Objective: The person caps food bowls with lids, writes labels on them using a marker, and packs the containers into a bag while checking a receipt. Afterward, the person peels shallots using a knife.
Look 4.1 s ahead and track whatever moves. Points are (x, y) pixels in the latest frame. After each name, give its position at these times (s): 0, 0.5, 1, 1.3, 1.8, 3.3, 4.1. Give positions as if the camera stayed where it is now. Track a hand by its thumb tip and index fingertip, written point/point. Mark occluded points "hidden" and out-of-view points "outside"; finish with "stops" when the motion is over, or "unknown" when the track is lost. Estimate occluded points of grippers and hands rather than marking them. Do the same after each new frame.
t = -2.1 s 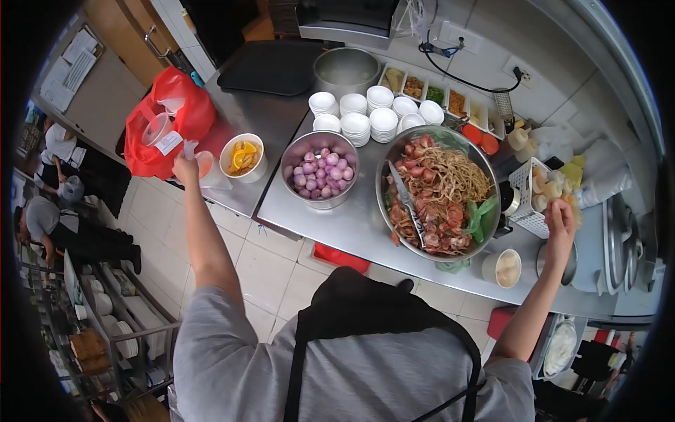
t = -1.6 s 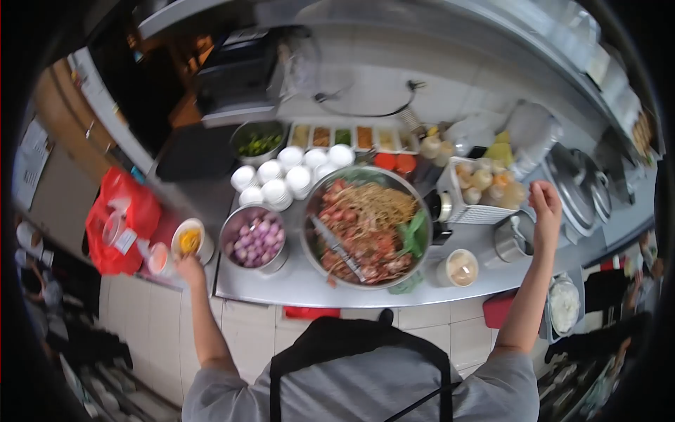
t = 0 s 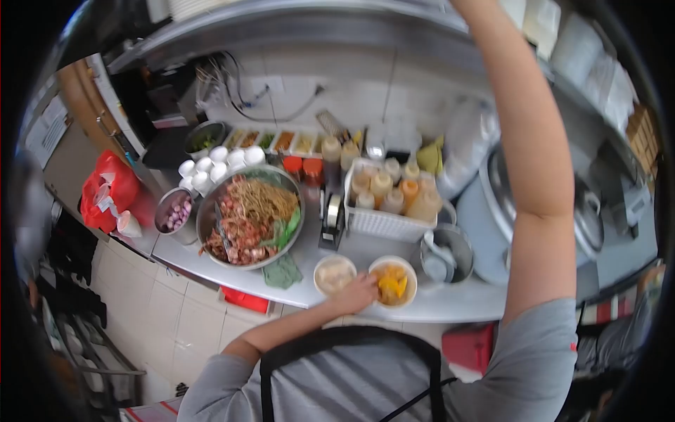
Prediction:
large white paper bowl of orange chicken: hidden (387, 280) (387, 280) (387, 282) (386, 289) (376, 297) (385, 288)
large clear plastic lid: hidden (418, 293) (391, 280) (387, 282) (385, 290) (376, 297) (385, 287)
small lidded paper bowl of pale food: (334, 276) (332, 271) (323, 266) (323, 266) (323, 266) (323, 266) (329, 269)

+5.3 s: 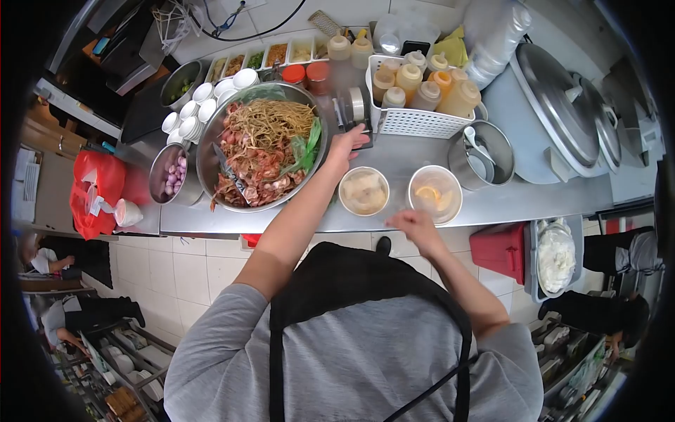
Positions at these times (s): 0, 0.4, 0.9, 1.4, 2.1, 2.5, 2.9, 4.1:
marker pen: (337, 112) (337, 112) (337, 112) (337, 112) (337, 112) (335, 106) (402, 204) (493, 168)
left hand: (361, 131)/(365, 136) (372, 137)/(369, 136) (439, 166)/(437, 164) (422, 161)/(417, 161) (347, 119)/(346, 117) (338, 113)/(339, 117) (409, 210)/(404, 192) (407, 160)/(403, 168)
right hand: (391, 218)/(388, 221) (407, 235)/(404, 239) (431, 230)/(435, 239) (441, 218)/(449, 216) (451, 272)/(448, 271) (459, 257)/(457, 250) (417, 200)/(409, 184) (506, 150)/(484, 162)

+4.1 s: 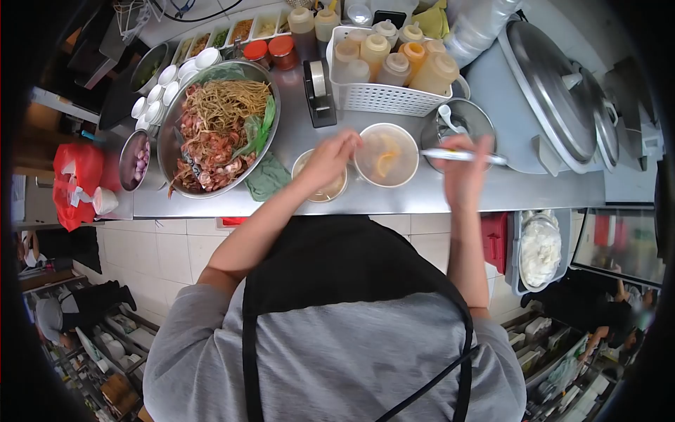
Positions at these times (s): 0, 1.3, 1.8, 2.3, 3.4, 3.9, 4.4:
marker pen: (462, 156) (410, 148) (413, 149) (416, 151) (428, 152) (429, 153) (400, 182)
left hand: (360, 142)/(357, 150) (362, 137)/(356, 138) (361, 138)/(356, 138) (362, 137)/(357, 138) (361, 137)/(357, 138) (362, 137)/(357, 137) (322, 132)/(316, 129)
right hand: (480, 136)/(451, 148) (391, 145)/(395, 150) (391, 146)/(398, 152) (396, 148)/(402, 153) (407, 150)/(412, 155) (409, 152)/(414, 158) (380, 178)/(382, 183)

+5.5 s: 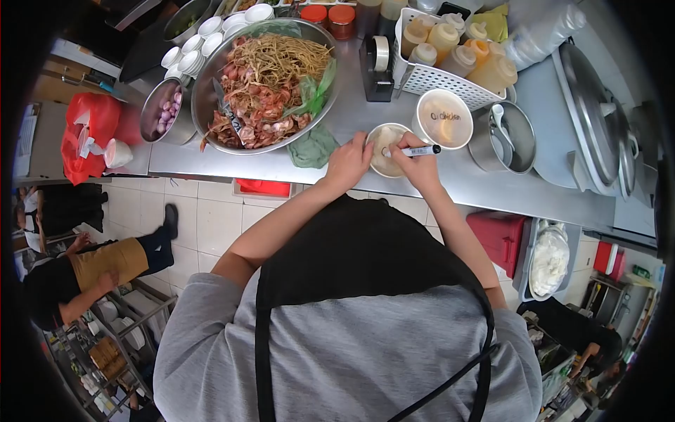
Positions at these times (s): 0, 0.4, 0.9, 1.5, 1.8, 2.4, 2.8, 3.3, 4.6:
large white paper bowl of orange chicken: (443, 119) (443, 119) (443, 119) (443, 119) (443, 119) (443, 119) (443, 119) (443, 119) (252, 64)
large clear plastic lid: (444, 118) (444, 118) (444, 118) (444, 118) (444, 118) (444, 118) (444, 118) (444, 118) (253, 49)
small lidded paper bowl of pale food: (389, 150) (390, 150) (391, 150) (391, 150) (391, 150) (401, 154) (401, 154) (401, 154) (141, 239)
marker pen: (416, 151) (416, 150) (421, 149) (425, 145) (426, 143) (430, 148) (444, 153) hidden hidden
left hand: (372, 145)/(363, 140) (372, 145)/(363, 140) (372, 145)/(363, 141) (371, 145)/(364, 139) (371, 145)/(363, 138) (391, 128)/(400, 106) (409, 96)/(415, 81) (369, 140)/(366, 129) (159, 243)/(156, 224)
right hand: (391, 150)/(399, 154) (394, 147)/(403, 152) (397, 147)/(405, 151) (405, 147)/(412, 149) (406, 145)/(413, 147) (413, 133)/(416, 148) (424, 135)/(429, 151) (445, 257)/(438, 247) (286, 88)/(296, 46)

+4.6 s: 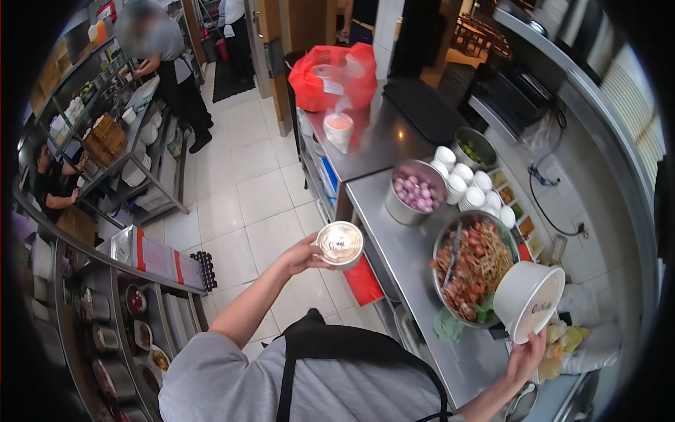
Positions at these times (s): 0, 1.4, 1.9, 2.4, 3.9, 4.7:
large white paper bowl of orange chicken: (528, 302) (320, 47) stops
large clear plastic lid: (540, 305) (319, 44) stops
small lidded paper bowl of pale food: (340, 245) (351, 68) (351, 68) (382, 99) (328, 80) (327, 84)
red takeaway bag: (332, 78) (325, 68) (320, 40) (332, 68) (330, 61) (327, 60)
left hand: (326, 253)/(333, 235) (302, 56)/(309, 49) (315, 37)/(320, 30) (337, 94)/(338, 89) (325, 85)/(324, 86) (320, 83)/(321, 84)
right hand: (533, 336)/(541, 316) (333, 54)/(334, 53) (383, 79)/(384, 84) (405, 120)/(406, 120) (321, 91)/(340, 83) (321, 91)/(333, 80)

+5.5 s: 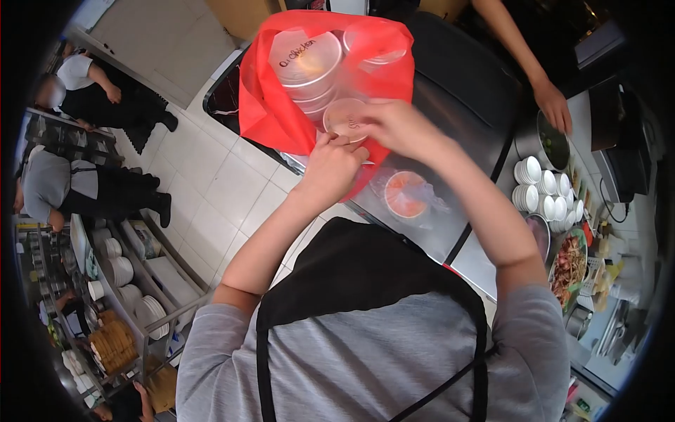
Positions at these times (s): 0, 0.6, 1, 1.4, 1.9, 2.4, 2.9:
cup of orange sauce in clear plastic bag: (407, 195) (423, 188) (347, 116) (349, 118) (350, 112) stops
white paper receipt: hidden (344, 159) (338, 163) (343, 162) (332, 172) stops
left hand: (351, 167)/(360, 161) (322, 168)/(338, 150) (315, 180)/(333, 164) (325, 175)/(337, 165) (327, 207)/(329, 206) (310, 179)/(312, 177) (312, 170)/(316, 170)
right hand: (365, 137)/(355, 122) (443, 177)/(440, 173) (363, 95)/(362, 94) (348, 99)/(339, 90) (353, 186)/(353, 190) (350, 189)/(351, 193) (350, 191)/(356, 195)

